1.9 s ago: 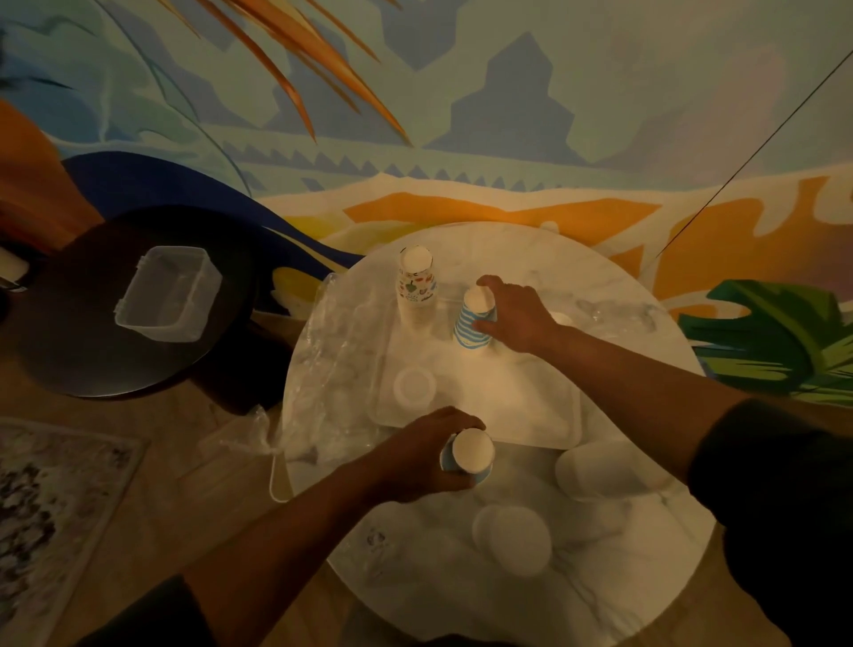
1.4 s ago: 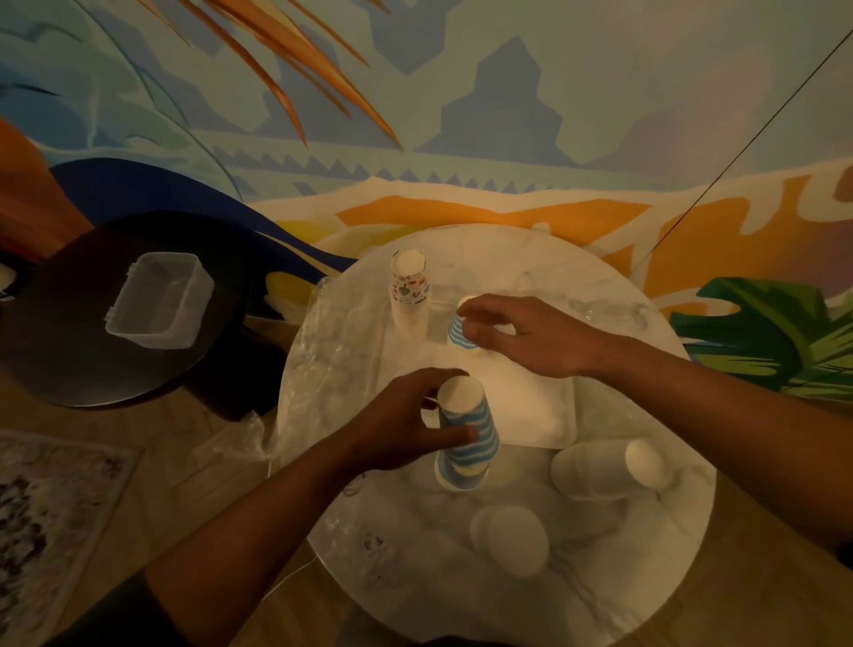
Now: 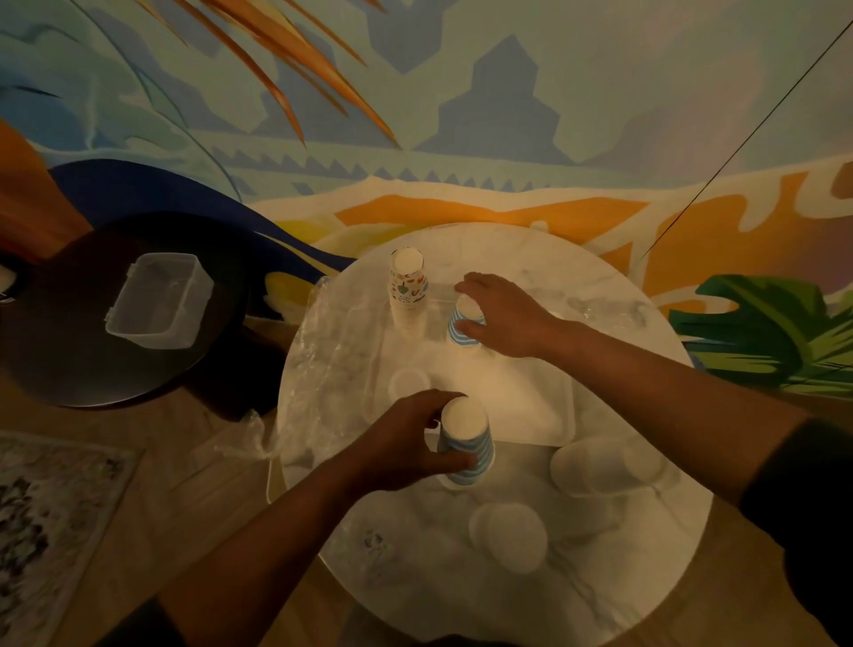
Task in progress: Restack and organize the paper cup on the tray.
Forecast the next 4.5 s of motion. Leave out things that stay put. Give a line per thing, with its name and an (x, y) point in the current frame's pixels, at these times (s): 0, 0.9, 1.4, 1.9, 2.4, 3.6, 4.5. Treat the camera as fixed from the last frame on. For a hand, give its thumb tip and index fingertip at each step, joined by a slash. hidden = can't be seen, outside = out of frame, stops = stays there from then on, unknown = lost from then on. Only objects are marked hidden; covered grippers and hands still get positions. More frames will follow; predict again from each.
blue zigzag paper cup: (465, 435) (480, 332) (467, 314) (468, 319) hidden hidden hidden
blue zigzag paper cup: hidden (464, 460) (461, 456) (461, 404) (464, 305) (475, 324) hidden
blue zigzag paper cup: hidden hidden hidden (462, 464) (462, 464) (489, 279) (473, 315)
blue zigzag paper cup: hidden hidden hidden hidden hidden (467, 463) (485, 423)
left hand: (474, 456)/(470, 399) (466, 456)/(449, 375) (474, 481)/(471, 431) (462, 424)/(455, 370) (468, 318)/(451, 279) (436, 415)/(432, 381) (480, 437)/(478, 381)
right hand: (458, 323)/(459, 286) (476, 312)/(473, 286) (469, 309)/(474, 288) (492, 342)/(486, 313) (481, 482)/(464, 410) (489, 286)/(488, 248) (498, 353)/(490, 315)

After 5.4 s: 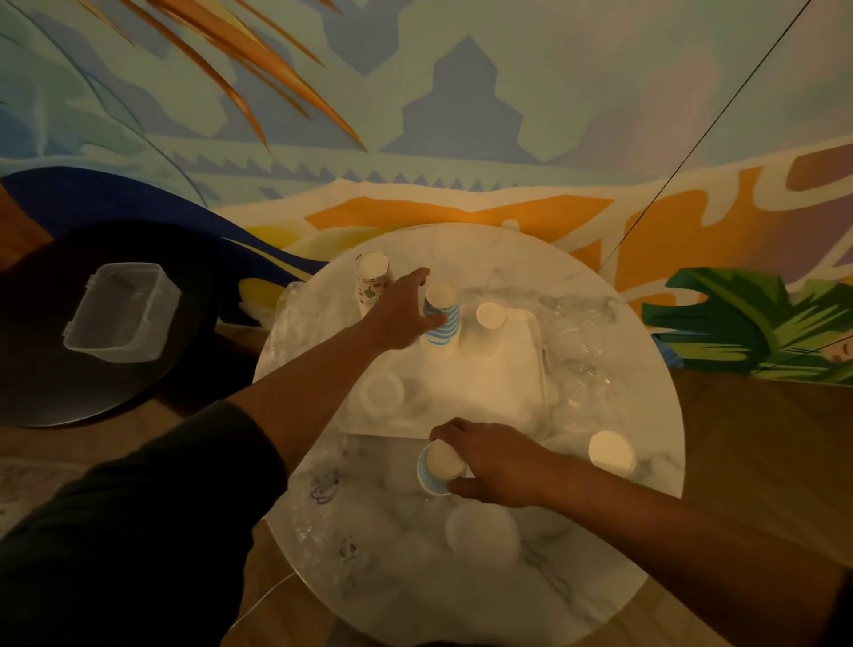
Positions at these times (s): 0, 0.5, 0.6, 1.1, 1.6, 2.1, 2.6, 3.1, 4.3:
blue zigzag paper cup: (440, 467) (482, 370) (495, 338) (454, 279) (446, 309) hidden hidden hidden hidden
blue zigzag paper cup: hidden (442, 470) (442, 470) (444, 464) (402, 315) (437, 296) (440, 310) (440, 310) hidden
blue zigzag paper cup: hidden hidden hidden hidden (440, 468) (440, 468) (441, 470) (462, 368) hidden
blue zigzag paper cup: hidden hidden hidden hidden hidden hidden hidden (442, 472) (425, 307)
left hand: (444, 318)/(425, 273) (402, 448)/(416, 395) (416, 483)/(423, 412) (446, 482)/(446, 427) (401, 333)/(386, 277) (442, 303)/(431, 270) (432, 334)/(422, 299) (424, 499)/(427, 432) (426, 323)/(410, 271)
right hand: (449, 486)/(434, 439) (490, 379)/(485, 326) (502, 346)/(503, 298) (455, 288)/(463, 242) (443, 327)/(441, 279) (457, 432)/(446, 380) (454, 488)/(427, 442) (475, 375)/(455, 315) (467, 355)/(469, 319)

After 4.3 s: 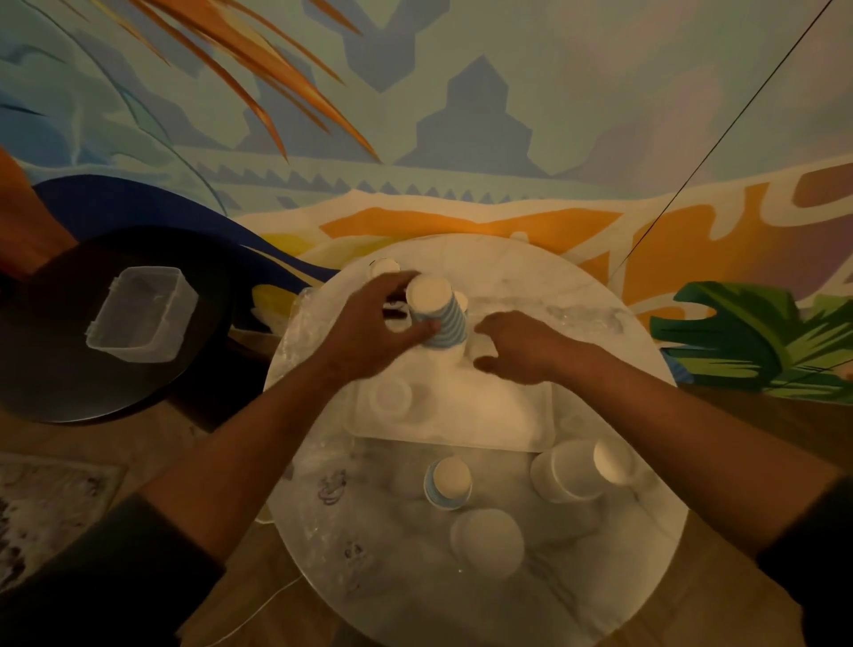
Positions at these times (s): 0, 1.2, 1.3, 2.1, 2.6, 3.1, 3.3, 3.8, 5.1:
blue zigzag paper cup: (436, 311) (451, 321) (451, 321) (451, 321) hidden hidden hidden hidden hidden
blue zigzag paper cup: (448, 482) (444, 468) (444, 460) (476, 287) (449, 318) (449, 325) hidden hidden hidden
blue zigzag paper cup: hidden hidden hidden (434, 454) (408, 379) (404, 326) (420, 318) (448, 299) (439, 311)
blue zigzag paper cup: hidden hidden hidden hidden (433, 468) (433, 468) (433, 468) (433, 468) (444, 451)
stack of blue zigzag paper cups: (448, 486) (448, 486) (448, 486) (448, 486) (448, 486) (448, 486) (448, 486) (448, 486) (437, 463)
left hand: (436, 326)/(422, 276) (410, 459)/(415, 418) (422, 483)/(421, 429) (438, 480)/(427, 421) (417, 415)/(405, 364) (427, 368)/(407, 322) (432, 362)/(412, 316) (434, 456)/(422, 402) (439, 491)/(432, 443)
right hand: (475, 359)/(477, 325) (454, 481)/(437, 430) (454, 471)/(439, 421) (490, 290)/(487, 239) (454, 319)/(447, 284) (415, 342)/(407, 286) (421, 332)/(410, 265) (449, 304)/(457, 265) (452, 469)/(443, 424)

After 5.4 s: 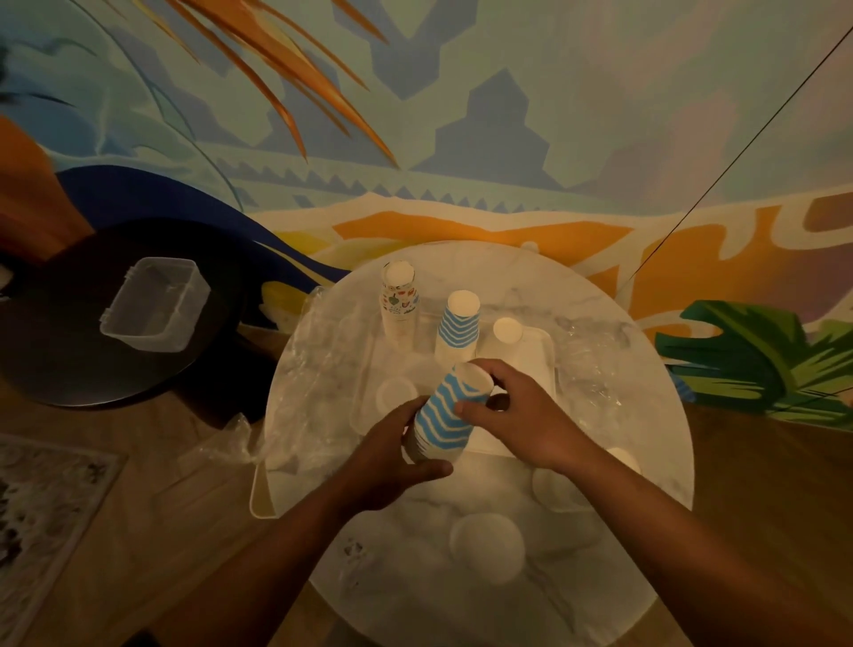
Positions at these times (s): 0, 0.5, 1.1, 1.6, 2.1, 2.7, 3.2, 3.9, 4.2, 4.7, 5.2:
blue zigzag paper cup: (452, 407) (471, 330) (458, 311) (450, 302) (451, 295) hidden hidden hidden hidden hidden hidden
blue zigzag paper cup: hidden hidden hidden hidden (430, 362) (459, 273) (452, 300) hidden hidden hidden hidden
blue zigzag paper cup: hidden hidden hidden hidden hidden hidden hidden (452, 275) (456, 272) (454, 296) (454, 296)
stack of blue zigzag paper cups: (441, 424) (422, 395) (402, 385) (398, 376) (420, 376) (409, 358) (406, 356) (412, 361) (400, 362) (399, 360) (411, 368)
left hand: (450, 469)/(435, 400) (426, 435)/(414, 383) (406, 429)/(391, 382) (405, 422)/(387, 376) (428, 419)/(416, 374) (420, 402)/(404, 366) (414, 397)/(401, 359) (419, 402)/(405, 362) (408, 404)/(396, 367) (410, 400)/(393, 364) (423, 403)/(407, 360)
right hand: (458, 405)/(461, 372) (480, 326)/(490, 288) (455, 314)/(469, 274) (450, 310)/(459, 270) (434, 374)/(441, 323) (455, 284)/(476, 233) (460, 292)/(469, 264) (459, 281)/(477, 229) (454, 282)/(473, 232) (454, 307)/(475, 258) (424, 362)/(437, 319)

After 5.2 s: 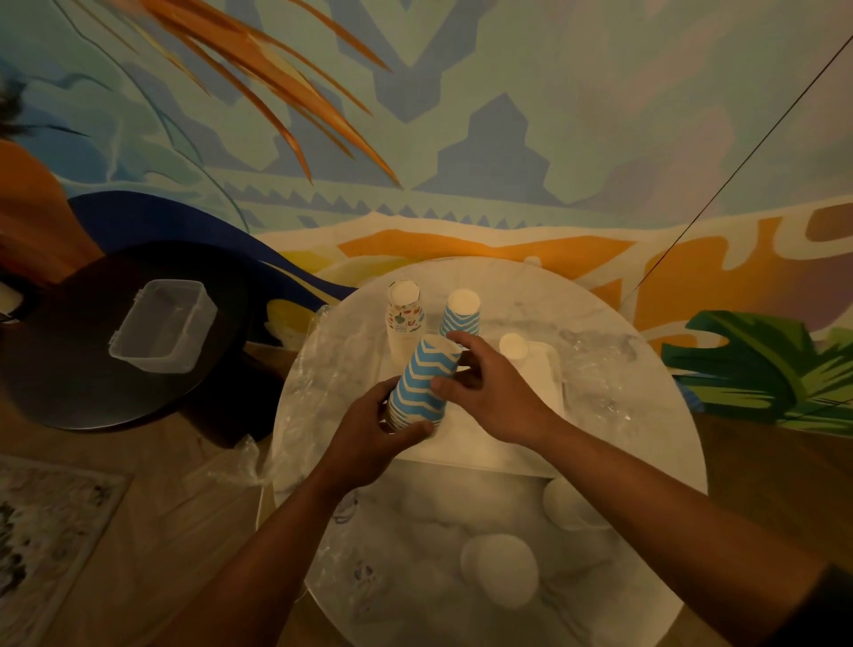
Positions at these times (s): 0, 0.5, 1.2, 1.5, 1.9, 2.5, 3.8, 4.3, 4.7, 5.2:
blue zigzag paper cup: (426, 378) (465, 269) (460, 314) (460, 314) hidden hidden hidden hidden hidden hidden
blue zigzag paper cup: hidden hidden hidden (422, 380) (449, 314) (462, 310) hidden (458, 326) hidden hidden
blue zigzag paper cup: hidden hidden hidden hidden hidden hidden (427, 368) (453, 272) (462, 313) (458, 305)
left hand: (432, 423)/(415, 381) (421, 428)/(409, 391) (414, 427)/(400, 390) (426, 427)/(413, 385) (428, 429)/(415, 389) (424, 421)/(414, 395) (435, 412)/(419, 371) (413, 412)/(399, 378) (409, 419)/(399, 392) (409, 410)/(405, 389)
right hand: (432, 382)/(444, 338) (463, 276)/(478, 238) (452, 315)/(479, 270) (420, 376)/(427, 329) (442, 319)/(457, 269) (455, 319)/(471, 276) (431, 346)/(433, 303) (468, 252)/(476, 225) (460, 312)/(468, 282) (419, 378)/(418, 341)

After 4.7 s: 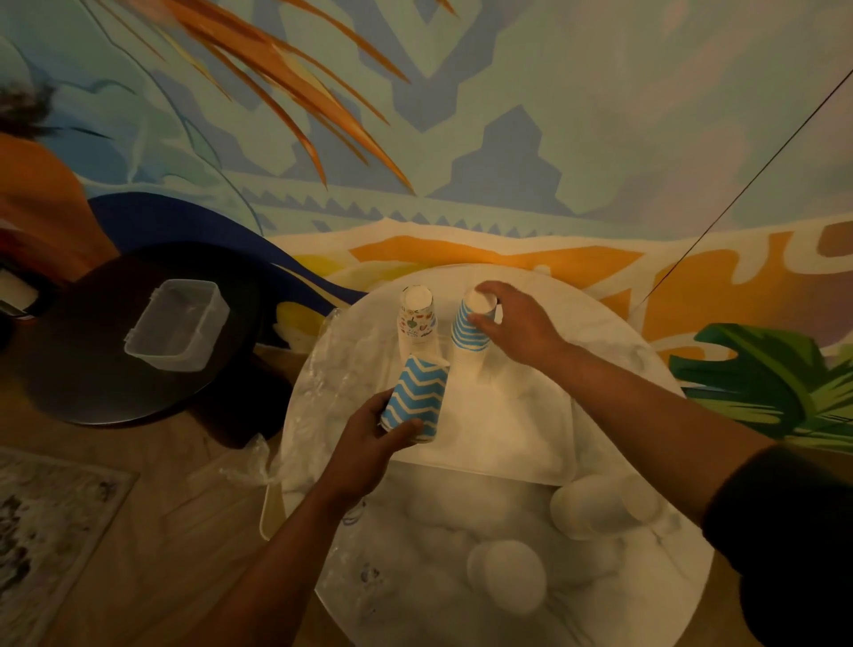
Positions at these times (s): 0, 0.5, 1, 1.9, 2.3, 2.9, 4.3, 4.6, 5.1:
blue zigzag paper cup: hidden (425, 392) (447, 361) (475, 315) (479, 301) hidden hidden hidden hidden
stack of blue zigzag paper cups: (416, 396) (421, 398) (433, 401) (417, 379) (436, 370) (479, 297) (486, 318) stops
stack of white paper cups: (605, 506) (605, 506) (605, 506) (605, 506) (605, 506) (605, 506) (645, 510) (641, 513) (531, 498)
left hand: (422, 421)/(412, 395) (422, 413)/(417, 392) (442, 423)/(434, 396) (422, 410)/(414, 388) (441, 408)/(429, 374) (430, 425)/(420, 387) (602, 508)/(594, 455) (611, 505)/(612, 469) (500, 480)/(512, 448)
right hand: (472, 318)/(480, 288) (433, 381)/(432, 345) (450, 353)/(455, 318) (471, 318)/(483, 278) (439, 362)/(439, 316) (470, 304)/(487, 262) (652, 529)/(637, 480) (606, 544)/(607, 482) (513, 519)/(514, 457)

